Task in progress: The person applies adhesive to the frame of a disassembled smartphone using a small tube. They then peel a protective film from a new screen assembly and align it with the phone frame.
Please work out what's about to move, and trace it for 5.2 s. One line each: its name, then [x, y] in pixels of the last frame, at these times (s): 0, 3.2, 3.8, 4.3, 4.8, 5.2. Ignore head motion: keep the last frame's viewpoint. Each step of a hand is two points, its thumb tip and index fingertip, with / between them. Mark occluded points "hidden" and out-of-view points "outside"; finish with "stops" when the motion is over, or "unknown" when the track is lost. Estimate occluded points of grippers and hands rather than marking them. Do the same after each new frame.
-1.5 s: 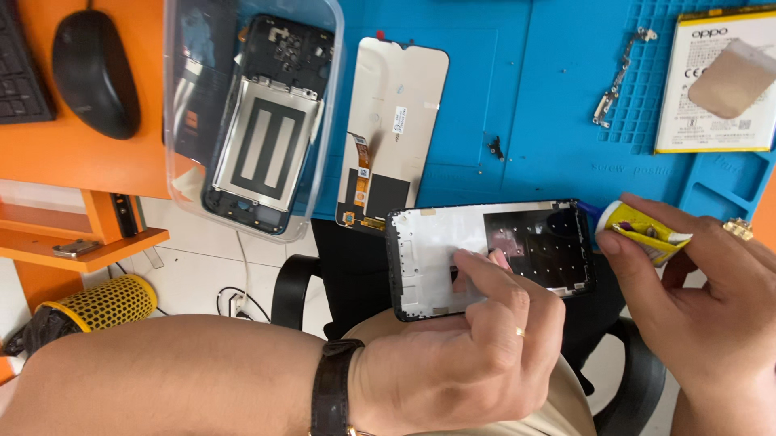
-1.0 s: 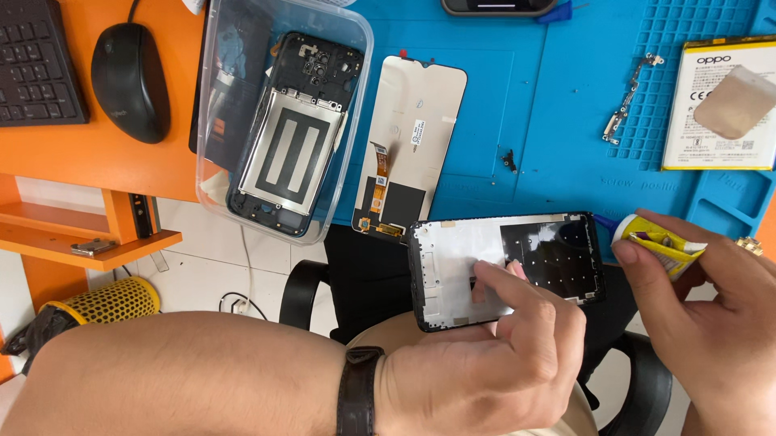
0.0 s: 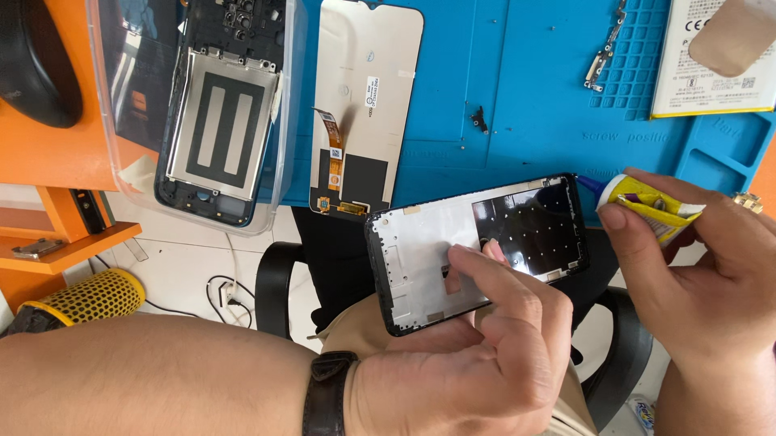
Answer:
black and silver phone frame: [477, 252] [526, 236] [520, 205] stops
yellow and white glue tube: [646, 203] hidden [764, 371] outside outside [139, 416]
blue glue cap with pin: outside outside outside outside outside [492, 25]
left hand: [509, 260]/[482, 268] [514, 242]/[493, 278] [478, 236]/[517, 184] outside/[504, 268] outside outside/[211, 373]

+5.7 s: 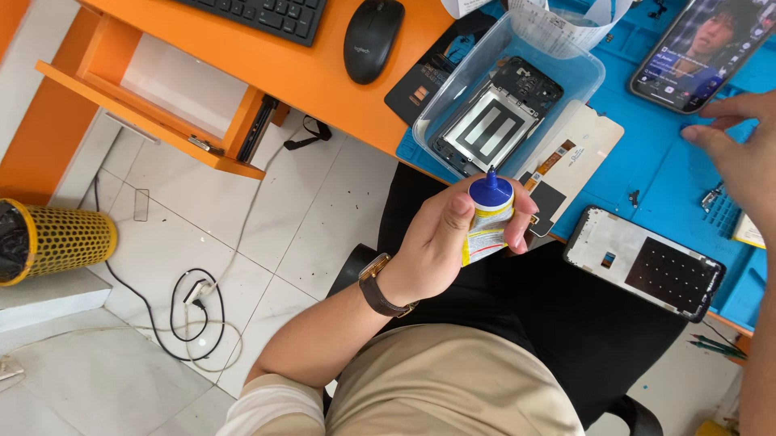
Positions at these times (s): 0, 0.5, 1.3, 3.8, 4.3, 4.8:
yellow and white glue tube: [487, 222] [550, 277] [570, 329] hidden hidden hidden
blue glue cap with pin: [685, 197] [683, 279] [661, 327] hidden hidden hidden
screen assembly with orange flex cable: [567, 166] [567, 166] [567, 166] [567, 166] [584, 170] [606, 243]
small white label sticker: [578, 156] [578, 156] [578, 156] [578, 156] [603, 153] [627, 230]
left hand: [467, 201]/[532, 220] [531, 278]/[585, 299] [550, 330]/[597, 328] unknown
right hand: [686, 132]/[706, 118] [708, 288]/[694, 260] [680, 332]/[681, 310] [531, 285]/[525, 244] [583, 236]/[533, 235] [609, 355]/[552, 372]

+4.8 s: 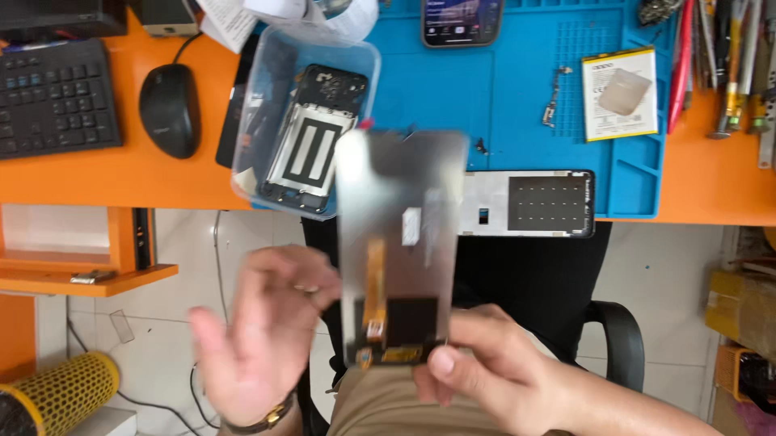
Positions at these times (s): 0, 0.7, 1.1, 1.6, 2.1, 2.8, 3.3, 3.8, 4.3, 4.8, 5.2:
screen assembly with orange flex cable: [398, 247] [356, 298] [373, 316] [350, 332] [385, 313] [393, 284] [417, 311] [448, 333] stops
thin metal pry card: [623, 92] [623, 92] [623, 92] [623, 92] [623, 92] [618, 95] [502, 316] [485, 316] [486, 321] [472, 318] [471, 315]
small white label sticker: [411, 225] [364, 282] [375, 310] [357, 330] [396, 309] [402, 267] [424, 298] [455, 327] [461, 327] [459, 333] [463, 326]
left hand: [192, 324]/[295, 292] [295, 307]/[418, 257] [321, 324]/[439, 288] [335, 324]/[376, 324] [337, 279]/[419, 354] [345, 268]/[449, 258] [368, 300]/[468, 302] [401, 330]/[426, 376] [418, 331]/[443, 381] [428, 318]/[441, 391] [432, 306]/[476, 379]
right hand: [437, 359]/[419, 383] [490, 38]/outside [539, 211]/[519, 178] [413, 382]/[421, 393] [482, 412]/[492, 418] [607, 114]/[647, 89] [523, 311]/[518, 290] [486, 323]/[499, 293] [488, 316]/[495, 309] [482, 313]/[480, 316] [480, 322]/[476, 317]

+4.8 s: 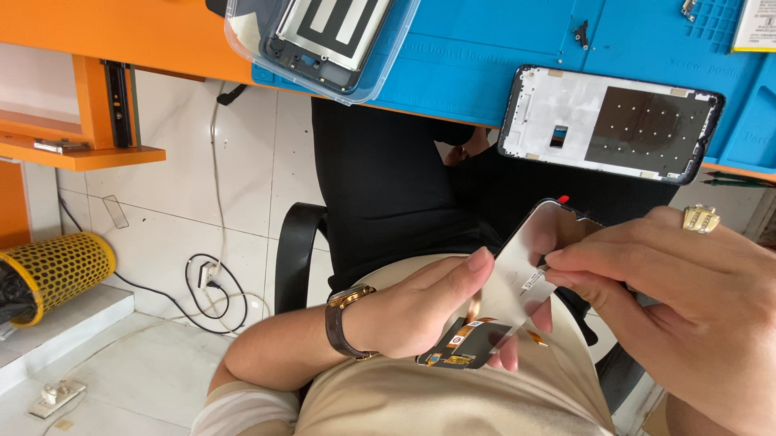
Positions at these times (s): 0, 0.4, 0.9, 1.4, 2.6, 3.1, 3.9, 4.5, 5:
screen assembly with orange flex cable: [507, 285] [504, 278] [518, 253] [513, 257] [510, 258] [507, 247] [475, 247] [471, 247] [488, 268]
thin metal pry card: [548, 265] [546, 262] [553, 266] [559, 270] [563, 294] [578, 301] hidden hidden outside
small white label sticker: [531, 281] [532, 273] [532, 244] [536, 261] [531, 269] [543, 286] hidden hidden hidden
left hand: [486, 255]/[478, 337] [488, 242]/[522, 333] [472, 256]/[514, 298] [453, 268]/[480, 313] [445, 269]/[507, 309] [448, 255]/[549, 272] [439, 246]/[507, 203] [432, 243]/[506, 208] [421, 242]/[542, 262]
right hand: [562, 262]/[556, 265] [555, 271]/[548, 265] [545, 247]/[588, 280] [539, 296]/[580, 337] [533, 308]/[579, 346] [547, 305]/[574, 336] outside outside outside

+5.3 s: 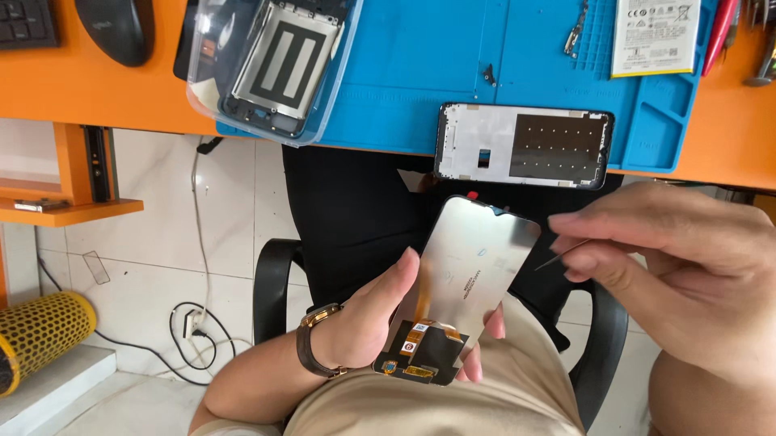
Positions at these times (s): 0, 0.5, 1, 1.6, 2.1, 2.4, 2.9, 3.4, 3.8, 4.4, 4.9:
screen assembly with orange flex cable: [458, 288] [456, 301] [450, 301] [444, 307] [445, 317] [452, 318] [451, 323] [451, 332] [450, 336] [454, 334] [456, 302]
thin metal pry card: [558, 257] [520, 264] [525, 265] [508, 278] [500, 298] hidden hidden hidden hidden hidden [618, 299]
left hand: [409, 256]/[508, 288] [425, 258]/[501, 349] [415, 260]/[497, 327] [419, 259]/[488, 348] [429, 269]/[493, 360] [447, 271]/[492, 358] [444, 271]/[494, 366] [451, 278]/[492, 366] [451, 281]/[491, 373] [437, 275]/[487, 340] [377, 302]/[476, 341]
right hand: [573, 257]/[564, 225] [526, 263]/[516, 249] [533, 272]/[525, 250] [522, 277]/[514, 258] [508, 298]/[504, 282] [522, 302]/[513, 298] [523, 310]/[516, 295] [512, 319]/[516, 317] [517, 323]/[526, 328] [537, 336]/[556, 343] [647, 290]/[626, 302]

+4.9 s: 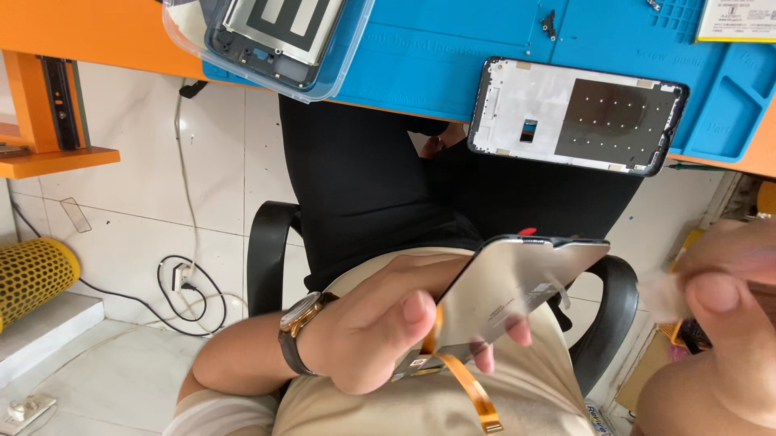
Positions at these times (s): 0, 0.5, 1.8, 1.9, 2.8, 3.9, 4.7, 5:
screen assembly with orange flex cable: [503, 303] [528, 301] [484, 281] [504, 287] [481, 274] [395, 252] [385, 260] [403, 247]
thin metal pry card: [663, 297] [592, 283] [588, 311] [580, 284] [571, 291] hidden hidden outside
left hand: [417, 304]/[514, 341] [451, 356]/[554, 266] [410, 241]/[485, 294] [426, 288]/[487, 317] [404, 260]/[457, 245] [366, 198]/[446, 202] [355, 208]/[439, 218] [344, 213]/[455, 252]
right hand: [705, 292]/[669, 299] [582, 283]/[583, 272] [572, 326]/[568, 293] [552, 304]/[573, 269] [569, 282]/[578, 289] outside outside outside

